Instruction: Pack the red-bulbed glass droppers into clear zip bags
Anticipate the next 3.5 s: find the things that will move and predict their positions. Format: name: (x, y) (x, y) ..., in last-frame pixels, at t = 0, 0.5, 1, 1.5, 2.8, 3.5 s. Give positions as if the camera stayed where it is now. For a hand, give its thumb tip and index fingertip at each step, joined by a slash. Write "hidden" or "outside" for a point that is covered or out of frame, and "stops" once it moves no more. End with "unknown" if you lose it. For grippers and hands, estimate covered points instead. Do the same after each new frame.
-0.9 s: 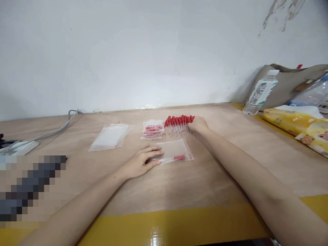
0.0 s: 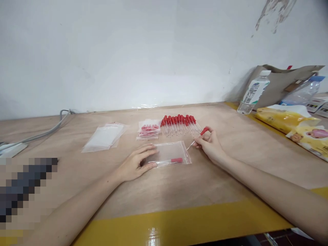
red-bulbed glass dropper: (198, 138) (186, 146) (175, 156) (171, 159) stops
red-bulbed glass dropper: hidden hidden hidden hidden (194, 127) (186, 148)
right hand: (194, 137)/(204, 129) (192, 142)/(193, 141) (186, 155)/(183, 152) (184, 150)/(182, 151) (191, 125)/(196, 121) (192, 144)/(193, 143)

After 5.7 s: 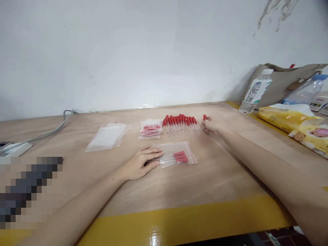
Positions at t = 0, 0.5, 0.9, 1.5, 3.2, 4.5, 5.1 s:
red-bulbed glass dropper: (203, 124) (198, 136) (193, 140) (184, 149) (172, 153) stops
red-bulbed glass dropper: hidden hidden hidden hidden (199, 121) (182, 148) (173, 151)
right hand: (201, 123)/(202, 117) (195, 133)/(204, 126) (197, 136)/(202, 134) (191, 149)/(191, 147) (195, 118)/(196, 116) (191, 148)/(187, 146) (183, 146)/(185, 147)

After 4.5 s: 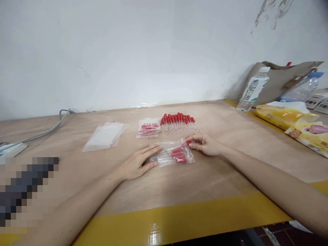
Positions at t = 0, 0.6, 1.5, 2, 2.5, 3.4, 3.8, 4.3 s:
clear zip bag: (172, 152) (172, 154) (176, 115) (150, 123) (143, 123) stops
clear zip bag: hidden (102, 137) (102, 137) (103, 136) (99, 139) (166, 154) (168, 153) (168, 152)
red-bulbed glass dropper: (180, 146) (171, 149) hidden hidden hidden hidden hidden hidden
red-bulbed glass dropper: hidden hidden hidden hidden (156, 127) (163, 127) (165, 127) (197, 136)
stack of filled zip bags: (149, 128) (149, 128) (149, 128) (146, 129) (139, 130) stops
left hand: (156, 163)/(163, 147) (157, 163)/(162, 147) (131, 139)/(131, 132) (115, 139)/(113, 136) (107, 138)/(107, 142) (160, 172)/(166, 157) (158, 166)/(166, 157) (158, 165)/(166, 156)
right hand: (188, 146)/(185, 144) (181, 145)/(183, 145) (186, 113)/(184, 112) (151, 121)/(150, 120) (150, 131)/(150, 132) unknown

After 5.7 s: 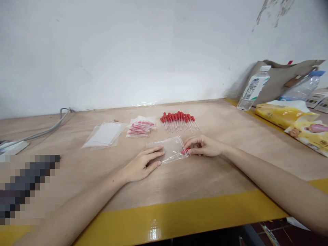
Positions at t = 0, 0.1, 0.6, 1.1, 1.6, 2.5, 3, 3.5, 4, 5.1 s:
red-bulbed glass dropper: (178, 154) (175, 155) (174, 155) (171, 153) (173, 154) stops
red-bulbed glass dropper: hidden hidden hidden hidden hidden hidden hidden hidden (198, 124) (180, 148)
right hand: (188, 153)/(184, 152) (185, 153)/(182, 152) (184, 143)/(185, 149) (185, 146)/(187, 144) (180, 159)/(185, 150) (186, 150)/(191, 145) (187, 122)/(187, 123) (180, 118)/(182, 117) (195, 121)/(201, 112) (189, 147)/(186, 145)

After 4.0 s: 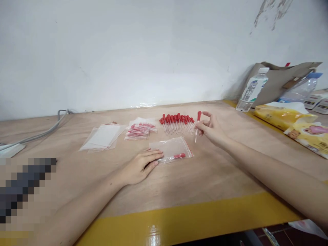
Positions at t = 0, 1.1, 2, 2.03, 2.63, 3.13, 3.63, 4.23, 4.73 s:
red-bulbed glass dropper: (198, 126) (179, 150) (173, 154) stops
red-bulbed glass dropper: hidden hidden hidden hidden hidden (197, 128) (183, 144) (176, 150) (174, 150)
right hand: (195, 122)/(200, 113) (189, 149)/(185, 147) (190, 137)/(190, 137) (191, 135)/(191, 135) (192, 125)/(193, 123) (195, 125)/(201, 115) (191, 138)/(189, 135) (185, 147)/(185, 147) (186, 144)/(187, 146)

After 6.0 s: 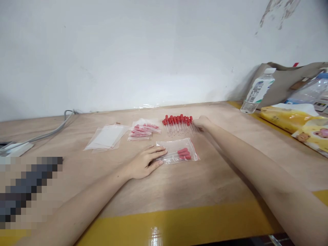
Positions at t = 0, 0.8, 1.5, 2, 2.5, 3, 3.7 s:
red-bulbed glass dropper: hidden (198, 134) (189, 143) (177, 148) (174, 150) stops
red-bulbed glass dropper: hidden hidden hidden (195, 126) (195, 126) (199, 122) (207, 133)
right hand: (191, 122)/(194, 123) (194, 134)/(203, 125) (195, 140)/(196, 139) (187, 145)/(187, 146) (198, 126)/(199, 125) (195, 121)/(196, 116) (205, 131)/(215, 123)

